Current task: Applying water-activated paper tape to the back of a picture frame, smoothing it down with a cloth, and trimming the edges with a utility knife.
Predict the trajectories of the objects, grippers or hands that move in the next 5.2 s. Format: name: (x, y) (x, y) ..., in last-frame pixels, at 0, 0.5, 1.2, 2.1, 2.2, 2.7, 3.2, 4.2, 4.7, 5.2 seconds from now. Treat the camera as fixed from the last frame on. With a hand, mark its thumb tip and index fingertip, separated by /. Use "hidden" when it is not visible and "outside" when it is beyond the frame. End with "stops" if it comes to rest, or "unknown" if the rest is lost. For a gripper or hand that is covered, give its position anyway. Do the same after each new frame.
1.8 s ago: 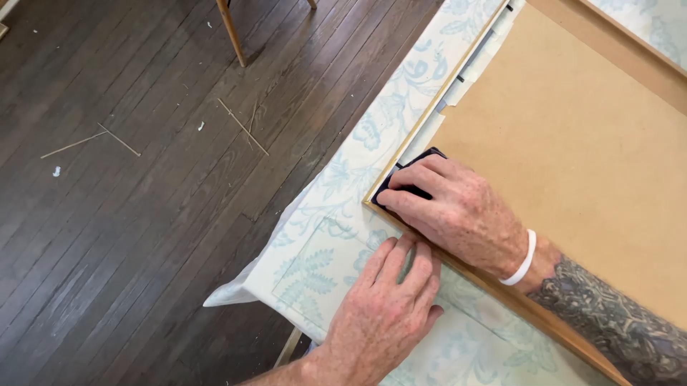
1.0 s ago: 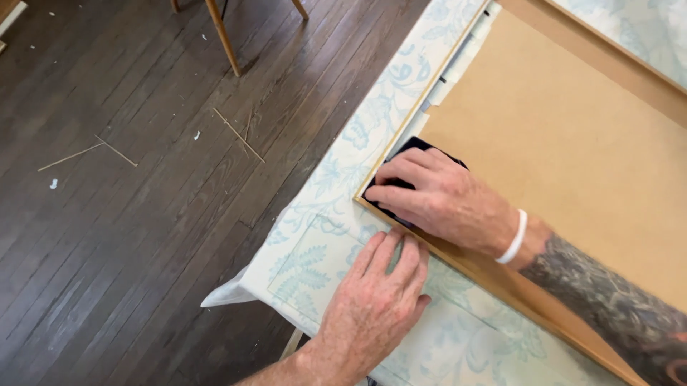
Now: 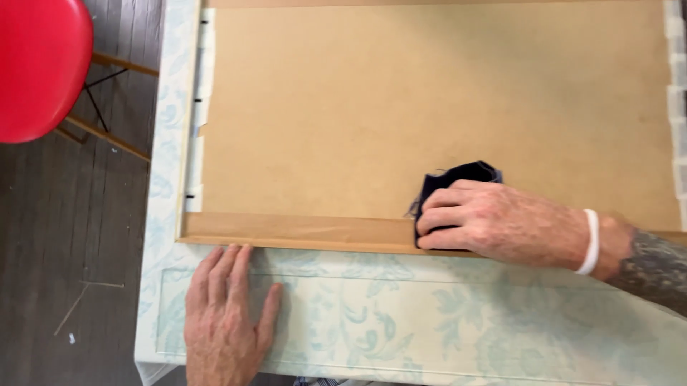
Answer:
dark navy cloth: (451, 193) (619, 201) outside outside outside outside outside outside outside outside
left hand: (280, 287)/(245, 247) (342, 284)/(326, 249) (371, 277)/(362, 249) (360, 275)/(357, 252) (360, 276)/(357, 253) (358, 278)/(355, 254) (566, 271)/(578, 254) outside outside outside
right hand: (435, 238)/(422, 245) (600, 243)/(576, 253) outside/(686, 247) outside outside outside unknown

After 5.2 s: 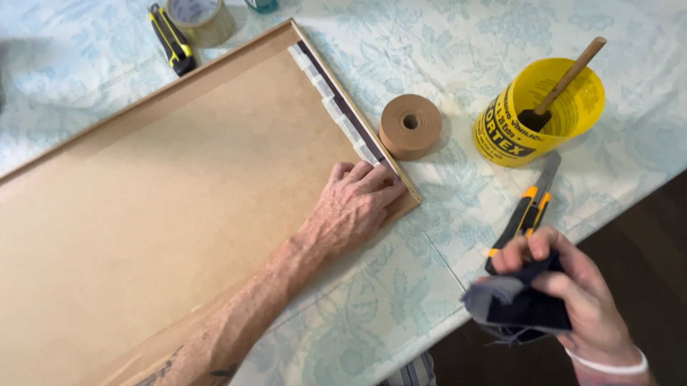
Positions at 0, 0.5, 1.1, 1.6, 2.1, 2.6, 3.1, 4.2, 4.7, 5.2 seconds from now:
dark navy cloth: (520, 303) (425, 291) (440, 240) (405, 236) (196, 365) outside outside (60, 378) (323, 235) (397, 163)
left hand: (396, 205)/(402, 191) (391, 275)/(392, 270) outside/(394, 343) outside outside outside outside outside outside (88, 368)/(68, 350)
right hand: (530, 279)/(539, 265) (444, 282)/(441, 256) (435, 234)/(421, 225) (399, 236)/(385, 229) (197, 365)/(177, 361) outside outside outside (327, 260)/(315, 264) (394, 198)/(403, 204)

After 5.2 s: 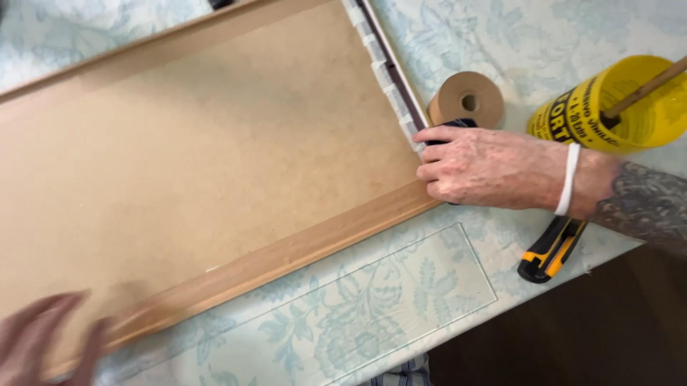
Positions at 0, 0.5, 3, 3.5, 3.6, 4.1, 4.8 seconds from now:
dark navy cloth: (451, 145) (652, 235) (662, 178) (661, 185) (655, 187) (676, 226) hidden
left hand: (102, 315)/(82, 293) (438, 193)/(446, 179) outside (516, 9)/(476, 5) (493, 43)/(467, 5) (244, 323)/(233, 291) (269, 349)/(283, 309)
right hand: (440, 182)/(449, 189) (639, 296)/(630, 272) (671, 200)/(672, 177) (650, 202)/(670, 177) (657, 198)/(666, 174) (460, 182)/(455, 108) (339, 99)/(336, 19)

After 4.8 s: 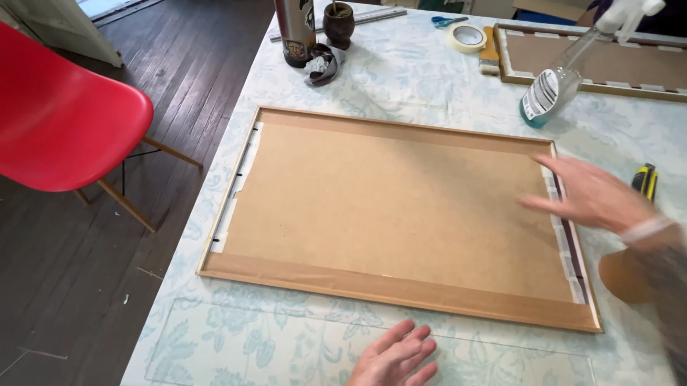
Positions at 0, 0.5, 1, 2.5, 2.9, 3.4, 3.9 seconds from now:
large wooden picture frame: (397, 209) (391, 209) (395, 205) (395, 199) (403, 207) (395, 206) (392, 194)
left hand: (419, 341)/(412, 326) (457, 323)/(435, 310) unknown
right hand: (525, 204)/(539, 158) (439, 133)/(451, 136) (436, 133)/(449, 129) (455, 130)/(465, 126) (443, 127)/(461, 139) (450, 120)/(470, 139) (459, 118)/(468, 126)

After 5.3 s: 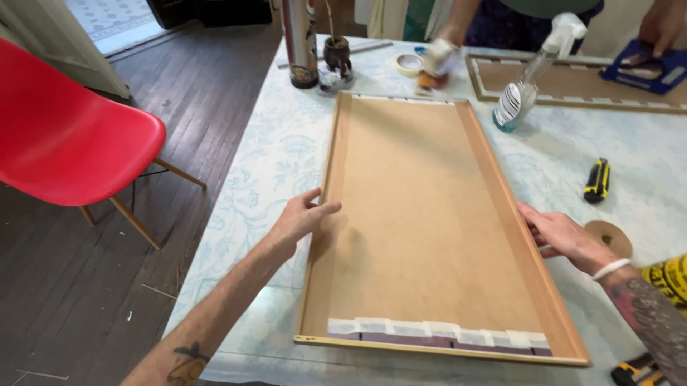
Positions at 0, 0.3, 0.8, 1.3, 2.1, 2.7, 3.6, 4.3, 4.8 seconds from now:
large wooden picture frame: (419, 209) (418, 200) (416, 180) (418, 172) (418, 167) (419, 169) (420, 182) stops
brown paper tape roll: (606, 240) (606, 240) (606, 240) (606, 240) (606, 240) (606, 240) (606, 240) (606, 240) (626, 245)
left hand: (338, 206)/(316, 192) (345, 195)/(320, 183) (350, 182)/(331, 173) (349, 183)/(333, 173) (350, 178)/(348, 160) (366, 172)/(358, 151) (349, 234)/(331, 213) (614, 289)/(602, 222) (642, 271)/(629, 221)
right hand: (518, 204)/(509, 232) (515, 198)/(508, 226) (502, 184)/(511, 214) (494, 188)/(507, 216) (500, 207)/(505, 200) (494, 223)/(502, 209) (523, 250)/(521, 234) outside outside/(613, 375)

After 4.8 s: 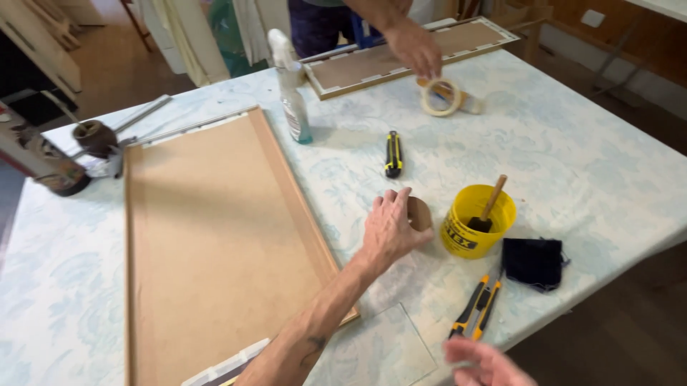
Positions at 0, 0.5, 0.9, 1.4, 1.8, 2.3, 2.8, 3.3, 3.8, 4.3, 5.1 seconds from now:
brown paper tape roll: (414, 216) (299, 344) outside (183, 379) (190, 376) (195, 372) (196, 369) (204, 369) (199, 372) (195, 378) (398, 285)
left hand: (432, 235)/(408, 192) (296, 384)/(263, 328) outside outside outside outside outside outside outside outside outside
right hand: (463, 373)/(452, 343) (318, 355)/(331, 313) outside/(207, 378) outside/(171, 362) outside/(180, 356) outside/(189, 356) outside/(190, 353) outside/(193, 352) outside/(187, 357) outside/(183, 362) (402, 312)/(385, 279)

